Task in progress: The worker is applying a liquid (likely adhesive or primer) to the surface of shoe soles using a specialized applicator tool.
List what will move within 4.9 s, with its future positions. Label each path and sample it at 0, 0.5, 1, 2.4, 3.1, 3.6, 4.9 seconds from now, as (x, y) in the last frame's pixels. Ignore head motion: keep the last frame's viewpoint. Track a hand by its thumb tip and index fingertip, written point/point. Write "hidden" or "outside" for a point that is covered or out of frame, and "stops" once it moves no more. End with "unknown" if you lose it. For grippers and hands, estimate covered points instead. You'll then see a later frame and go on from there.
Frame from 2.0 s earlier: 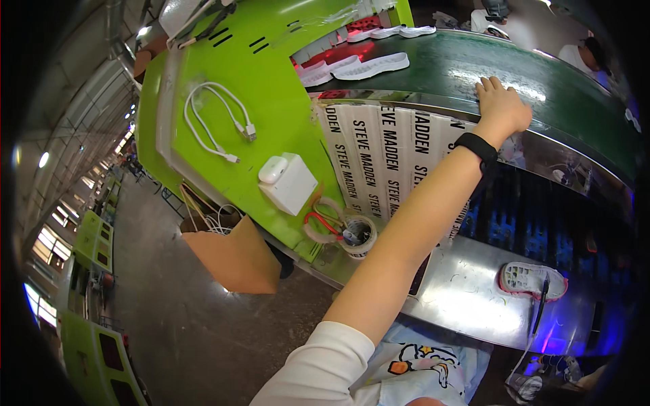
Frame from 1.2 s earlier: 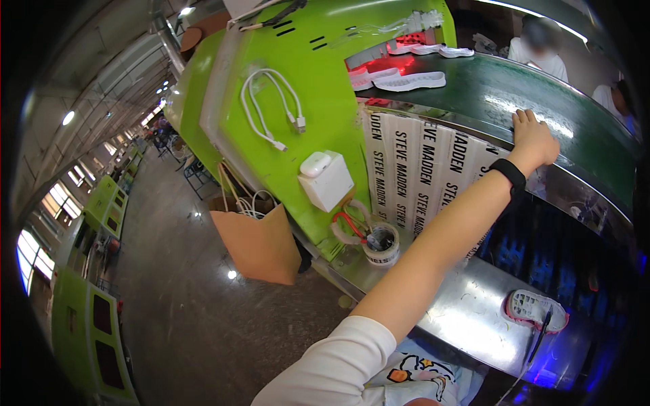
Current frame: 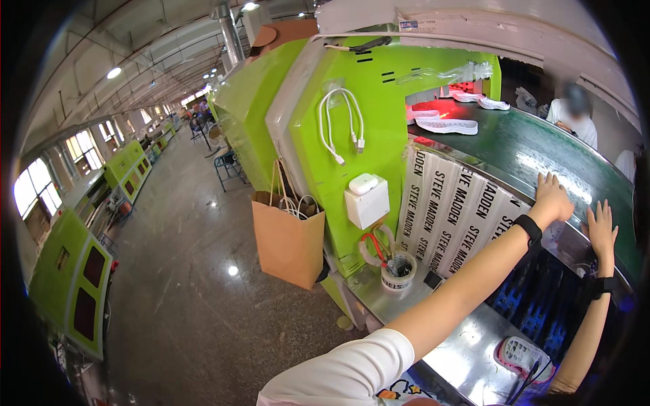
right hand: (589, 230)/(592, 212) (588, 230)/(589, 217) (593, 219)/(593, 218) (591, 217)/(595, 233) stops

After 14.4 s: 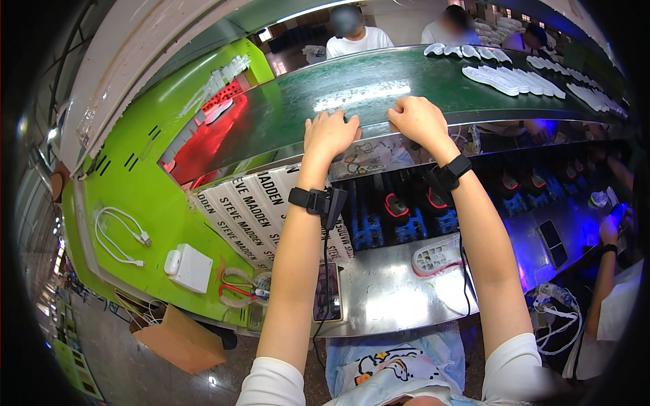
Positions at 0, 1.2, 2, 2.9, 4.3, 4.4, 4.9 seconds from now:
white shoe sole: (490, 80) (490, 80) (490, 80) (490, 80) (466, 75) (468, 77) (409, 155)
left hand: (356, 120)/(342, 121) (355, 120)/(341, 121) (355, 122)/(341, 124) (352, 119)/(339, 122) (354, 121)/(340, 122) (354, 121)/(340, 123) (364, 183)/(386, 163)
right hand: (394, 114)/(400, 124) (394, 113)/(400, 124) (393, 113)/(399, 125) (390, 110)/(398, 119) (486, 104)/(485, 95) (487, 105)/(485, 96) (428, 229)/(432, 220)

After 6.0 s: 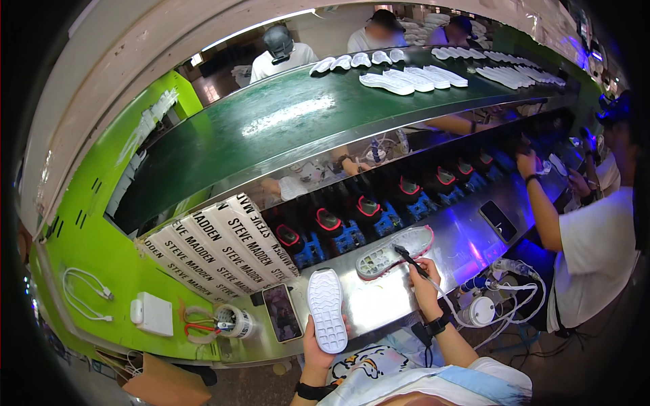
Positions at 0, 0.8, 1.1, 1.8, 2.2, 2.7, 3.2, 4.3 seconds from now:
white shoe sole: (327, 310) (344, 293) (337, 292) (316, 283) (358, 303) (337, 282) (322, 281) (358, 297)
black applicator brush with tube: (414, 265) (365, 302) (360, 294) (336, 330) (353, 318) (366, 285) (353, 307) (389, 305)
left hand: (310, 316)/(329, 303) (327, 300)/(341, 288) (320, 302)/(335, 292) (302, 294)/(323, 282) (348, 292)/(362, 295) (318, 287)/(343, 269) (303, 286)/(328, 266) (359, 282)/(368, 285)
right hand: (414, 266)/(415, 264) (361, 309)/(354, 294) (353, 303)/(348, 293) (343, 338)/(330, 331) (362, 328)/(348, 325) (359, 292)/(352, 284) (341, 318)/(334, 315) (385, 313)/(382, 313)

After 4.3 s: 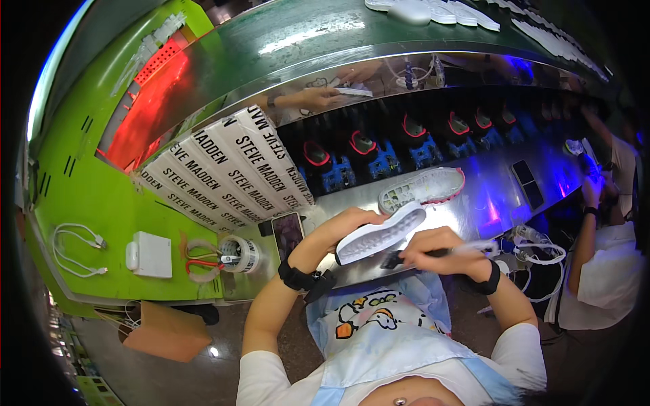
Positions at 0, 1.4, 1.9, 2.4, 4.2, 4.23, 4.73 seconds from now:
white shoe sole: (380, 234) (171, 91) stops
white shoe sole: (394, 7) (356, 20) (359, 227) (366, 235) (344, 212) (345, 212) (345, 199)
black applicator brush with tube: (421, 255) (450, 206) (389, 227) (397, 192) (378, 232) (373, 226) (378, 238)
left hand: (384, 217)/(391, 222) (336, 24)/(332, 22) (332, 228)/(364, 223) (345, 234)/(373, 231) (326, 215)/(350, 195) (326, 215)/(351, 195) (324, 197)/(358, 186)
right hand: (410, 260)/(405, 258) (452, 214)/(450, 200) (386, 229)/(381, 218) (388, 195)/(382, 190) (359, 248)/(356, 235) (357, 251)/(354, 239) (373, 240)/(366, 250)

